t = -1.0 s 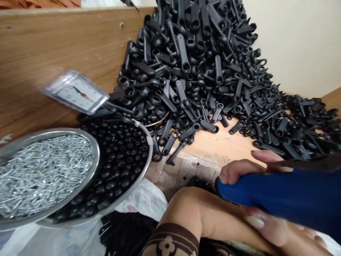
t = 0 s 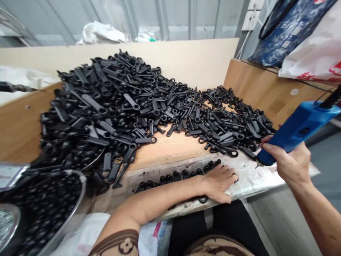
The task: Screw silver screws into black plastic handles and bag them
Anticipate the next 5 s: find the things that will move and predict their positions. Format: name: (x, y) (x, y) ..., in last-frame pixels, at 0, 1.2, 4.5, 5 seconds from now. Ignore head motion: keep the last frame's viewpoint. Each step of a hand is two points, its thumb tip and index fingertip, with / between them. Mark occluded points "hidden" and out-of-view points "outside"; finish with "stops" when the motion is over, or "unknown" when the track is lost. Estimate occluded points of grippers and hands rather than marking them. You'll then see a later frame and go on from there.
blue electric screwdriver: (296, 129) (233, 145) stops
left hand: (232, 203)/(237, 179) (161, 189)/(154, 167) (130, 164)/(142, 165) (135, 163)/(141, 166)
right hand: (264, 143)/(272, 137) (200, 179)/(204, 158) (222, 158)/(222, 146) (206, 183)/(201, 184)

